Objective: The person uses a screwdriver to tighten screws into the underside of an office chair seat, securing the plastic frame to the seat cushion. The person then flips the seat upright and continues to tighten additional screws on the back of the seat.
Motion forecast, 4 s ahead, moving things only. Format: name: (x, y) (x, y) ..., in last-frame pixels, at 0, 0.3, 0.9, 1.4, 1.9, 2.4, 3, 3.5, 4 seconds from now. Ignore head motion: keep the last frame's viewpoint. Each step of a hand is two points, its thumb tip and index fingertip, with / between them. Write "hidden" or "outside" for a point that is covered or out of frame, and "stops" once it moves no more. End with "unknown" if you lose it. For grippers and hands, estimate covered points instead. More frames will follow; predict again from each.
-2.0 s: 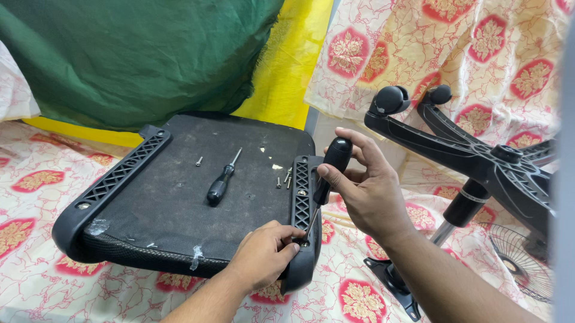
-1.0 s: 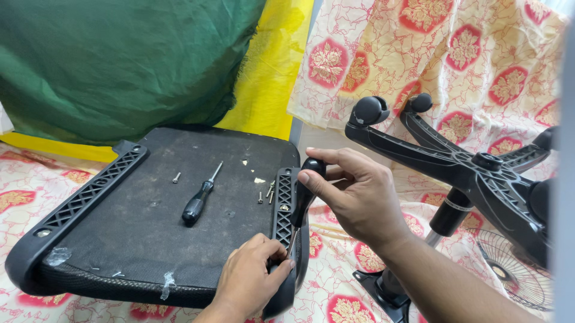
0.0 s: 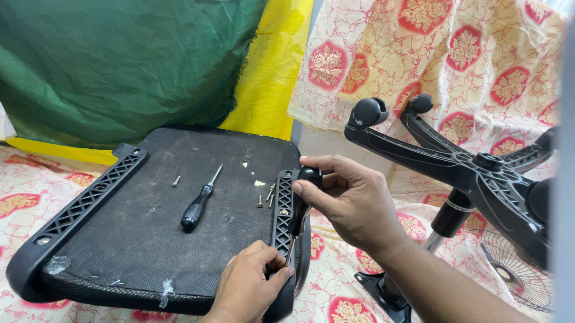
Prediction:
left hand: (289, 273)/(284, 268) (291, 271)/(285, 265) (268, 282)/outside (272, 273)/(274, 283) (274, 274)/(277, 280) (274, 274)/(277, 280) (251, 269)/(256, 271) (258, 266)/(266, 276) (258, 269)/(265, 278)
right hand: (300, 188)/(300, 165) (299, 190)/(301, 169) (300, 183)/(305, 166) (295, 175)/(291, 174) (318, 146)/(307, 163) (326, 152)/(319, 172) (309, 168)/(303, 147) (302, 187)/(301, 153) (302, 180)/(295, 147)

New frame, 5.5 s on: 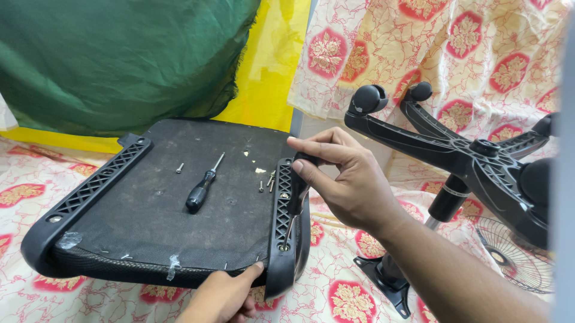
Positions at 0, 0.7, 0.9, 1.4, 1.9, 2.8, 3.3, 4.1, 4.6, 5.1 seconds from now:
left hand: (260, 266)/(249, 307) (288, 244)/(289, 237) (290, 245)/(287, 239) (287, 248)/(282, 245) (284, 248)/(284, 239) (282, 246)/(281, 237) (281, 244)/(283, 233) (276, 241)/(284, 232) (273, 247)/(283, 232) (278, 246)/(284, 233)
right hand: (299, 169)/(292, 142) (286, 168)/(278, 141) (300, 163)/(283, 141) (293, 160)/(283, 139) (285, 161)/(285, 141) (300, 161)/(288, 141) (296, 158)/(276, 135) (281, 164)/(279, 140) (283, 162)/(279, 139) (285, 161)/(281, 139)

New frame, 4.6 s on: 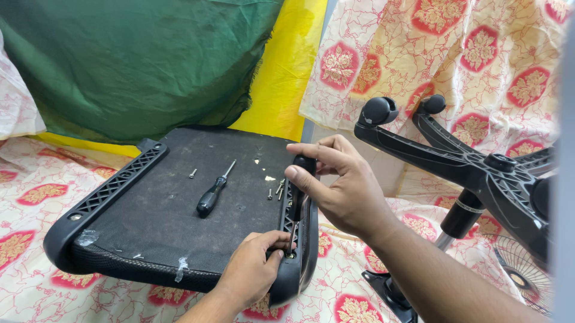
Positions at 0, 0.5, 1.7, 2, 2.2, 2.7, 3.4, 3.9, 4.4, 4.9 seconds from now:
left hand: (281, 254)/(291, 240) (285, 254)/(292, 240) (287, 251)/(290, 243) (289, 253)/(291, 246) (287, 255)/(292, 245) (284, 259)/(289, 246) (282, 259)/(285, 250) (282, 260)/(291, 248) (283, 258)/(290, 250) (297, 273)/(290, 252)
right hand: (294, 172)/(290, 149) (296, 171)/(292, 150) (292, 177)/(289, 150) (310, 165)/(294, 145) (296, 172)/(293, 150) (299, 174)/(299, 150) (310, 167)/(295, 144) (307, 170)/(291, 142) (310, 168)/(300, 135) (297, 175)/(296, 146)

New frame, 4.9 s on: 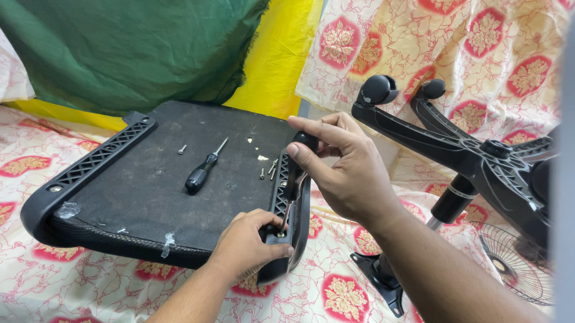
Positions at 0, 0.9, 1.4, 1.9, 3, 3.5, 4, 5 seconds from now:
right hand: (293, 153)/(293, 123) (282, 153)/(281, 122) (280, 150)/(280, 124) (298, 147)/(285, 121) (303, 146)/(285, 131) (300, 145)/(287, 119) (293, 148)/(285, 122) (285, 153)/(282, 123)

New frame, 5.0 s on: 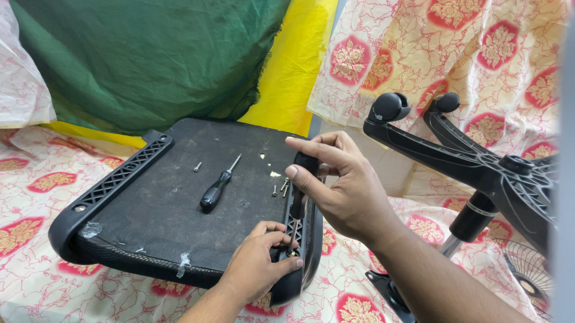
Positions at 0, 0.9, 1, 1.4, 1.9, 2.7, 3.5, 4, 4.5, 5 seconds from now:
large black-handled screwdriver: (298, 198) (295, 199) (296, 200) (300, 200) (302, 200) (308, 200) (307, 201) (311, 198) (352, 199) (353, 202)
left hand: (300, 267)/(294, 249) (302, 265)/(292, 247) (299, 266)/(292, 250) (299, 264)/(292, 247) (300, 264)/(292, 247) (298, 266)/(289, 248) (289, 255)/(291, 243) (284, 259)/(288, 251) (286, 248)/(280, 250) (290, 245)/(285, 243)
right hand: (294, 174)/(290, 145) (298, 173)/(283, 142) (299, 175)/(285, 143) (300, 182)/(297, 148) (302, 181)/(299, 151) (322, 166)/(310, 138) (307, 183)/(305, 142) (314, 191)/(321, 137) (363, 181)/(385, 143) (363, 190)/(387, 158)

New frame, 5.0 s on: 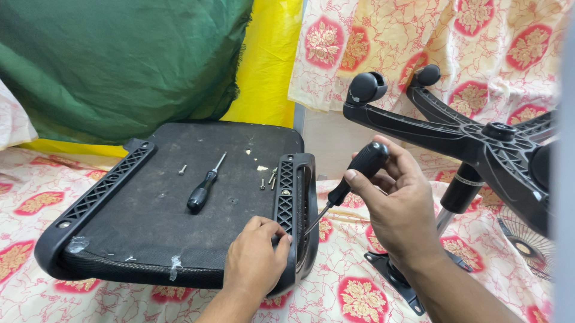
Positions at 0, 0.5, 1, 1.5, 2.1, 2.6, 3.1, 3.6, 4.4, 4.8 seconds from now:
large black-handled screwdriver: (342, 189) (346, 199) (346, 200) (336, 201) (335, 200) (336, 200) (340, 201) (345, 199) (346, 206) (331, 207)
left hand: (286, 239)/(281, 238) (295, 246)/(284, 246) (288, 254)/(289, 251) (290, 247)/(288, 248) (290, 250)/(289, 241) (292, 249)/(288, 245) (293, 255)/(297, 248) (294, 256)/(290, 248) (281, 251)/(287, 241) (283, 249)/(289, 241)
right hand: (351, 176)/(372, 141) (362, 191)/(374, 170) (366, 189)/(380, 175) (356, 192)/(370, 184) (360, 188)/(374, 180) (359, 184)/(373, 177) (361, 184)/(374, 178) (367, 183)/(383, 176) (356, 175)/(382, 176) (328, 180)/(360, 180)

